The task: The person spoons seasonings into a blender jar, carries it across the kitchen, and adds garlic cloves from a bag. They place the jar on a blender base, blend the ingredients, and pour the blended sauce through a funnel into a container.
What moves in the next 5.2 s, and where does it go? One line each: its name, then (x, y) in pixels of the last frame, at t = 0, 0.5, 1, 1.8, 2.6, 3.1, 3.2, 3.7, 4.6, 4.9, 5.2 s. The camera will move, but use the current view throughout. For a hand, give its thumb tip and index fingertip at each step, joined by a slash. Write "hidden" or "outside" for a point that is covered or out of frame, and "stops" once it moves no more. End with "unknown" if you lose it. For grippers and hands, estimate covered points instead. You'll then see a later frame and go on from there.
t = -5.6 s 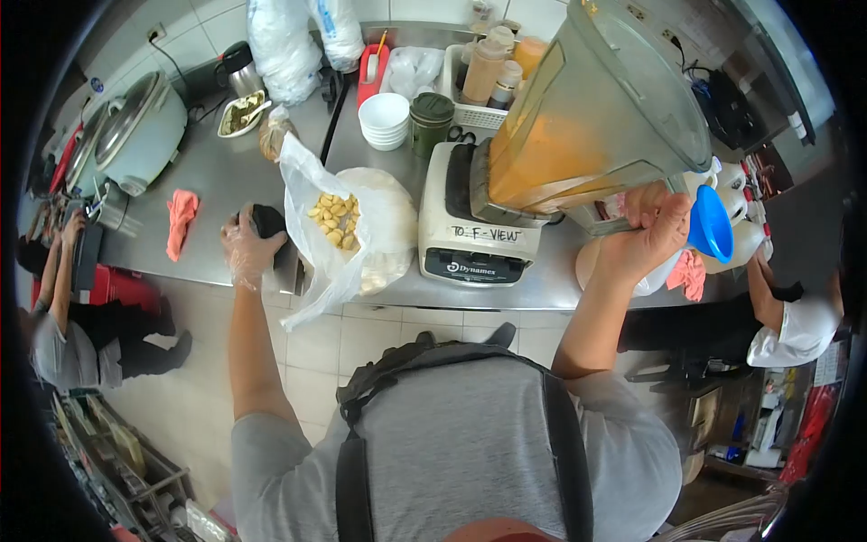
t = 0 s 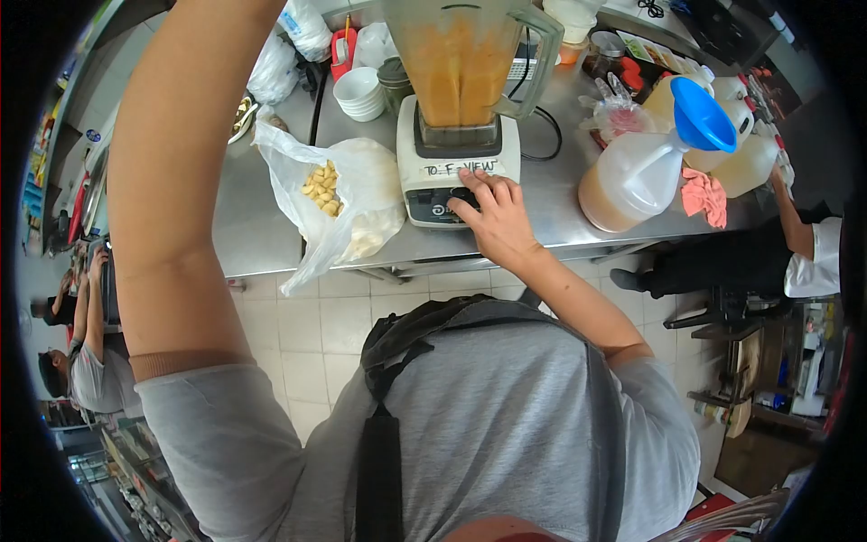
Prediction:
clear blender jar: (458, 57) (458, 57) (470, 37) (789, 126) (770, 175) (756, 162) stops
black blender lid: hidden hidden (150, 59) (279, 218) stops

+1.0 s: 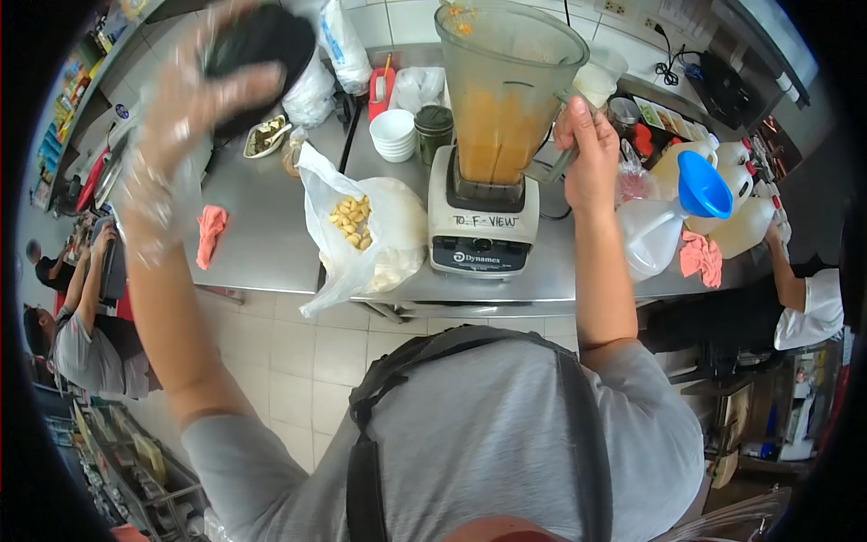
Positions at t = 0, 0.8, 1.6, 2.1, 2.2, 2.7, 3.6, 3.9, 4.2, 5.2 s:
clear blender jar: (504, 98) (780, 191) (763, 236) (751, 224) stops
black blender lid: (260, 61) (306, 241) stops
left hand: (245, 100)/(249, 10) (290, 214)/(268, 199) (692, 204)/(694, 168) (684, 205)/(696, 179) stops

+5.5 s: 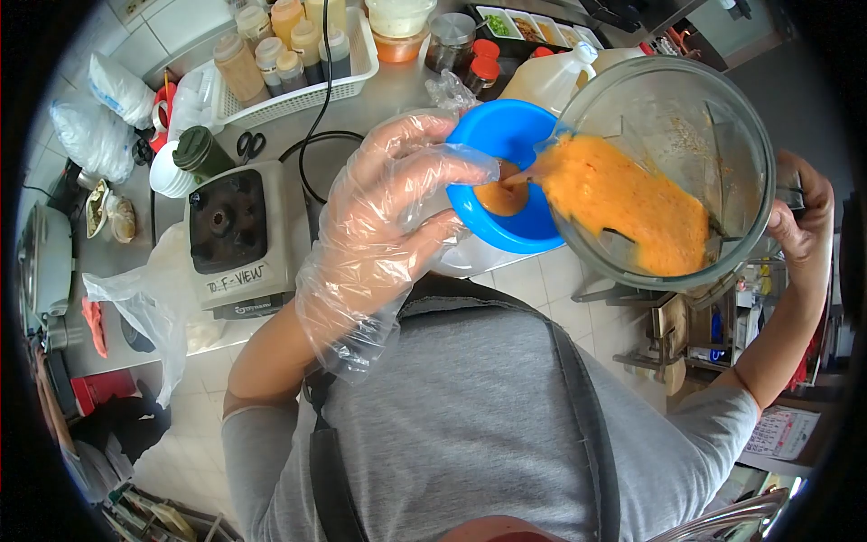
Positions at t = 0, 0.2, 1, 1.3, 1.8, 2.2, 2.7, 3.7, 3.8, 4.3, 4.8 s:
clear blender jar: (660, 178) (662, 180) (669, 192) (669, 194) (662, 201) (636, 216) (602, 207) (577, 230) (583, 245) (584, 278) (578, 257)
blue plastic funnel: (509, 176) (508, 177) (511, 176) (511, 176) (519, 177) (523, 177) (527, 178) (605, 166) (643, 183) (645, 209) (628, 193)
left hand: (460, 215)/(480, 172) (455, 215)/(480, 171) (418, 195)/(458, 153) (421, 157)/(430, 114) (469, 144)/(455, 106) (486, 145)/(468, 112) (494, 140)/(462, 121) (572, 88)/(533, 68) (630, 100)/(583, 72) (640, 182)/(616, 136) (622, 158)/(594, 130)
right hand: (754, 213)/(773, 148) (755, 219)/(773, 156) (758, 242)/(773, 174) (761, 244)/(768, 185) (740, 235)/(739, 208) (687, 245)/(688, 233) (643, 254)/(637, 248) (611, 254)/(618, 261) (610, 254)/(619, 262) (615, 258)/(623, 270) (616, 258)/(624, 270)

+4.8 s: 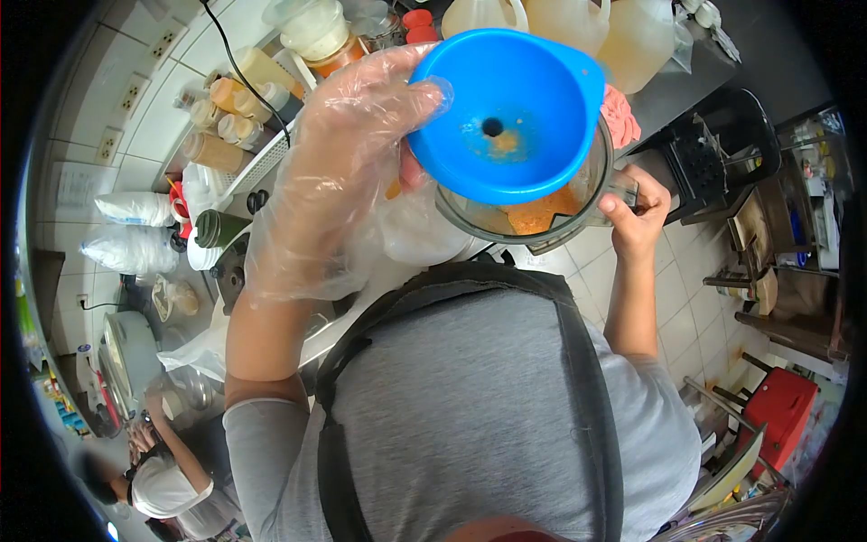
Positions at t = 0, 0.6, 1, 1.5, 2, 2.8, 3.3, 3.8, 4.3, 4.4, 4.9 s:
clear blender jar: (542, 206) (541, 200) (533, 184) (518, 152) (566, 123) (610, 362) (221, 358) (154, 316) (167, 303) (174, 305) (173, 294)
blue plastic funnel: (503, 117) (493, 112) (455, 97) (304, 125) (364, 171) (370, 154) stops
left hand: (444, 84)/(438, 65) (425, 79)/(423, 66) (369, 81)/(379, 65) (218, 152)/(223, 130) (277, 160)/(291, 152) (218, 365)/(212, 357) (195, 449)/(195, 444) (207, 456)/(210, 452) (228, 382)/(202, 373) (232, 378)/(202, 368) (220, 380)/(190, 375)
right hand: (590, 193)/(617, 203) (590, 189)/(617, 196) (593, 193)/(611, 184) (594, 178)/(607, 170) (642, 148)/(635, 132) (711, 417)/(703, 391) (278, 497)/(288, 438) (147, 352)/(183, 346) (135, 314)/(164, 315) (135, 312)/(165, 314) (199, 326)/(202, 306)

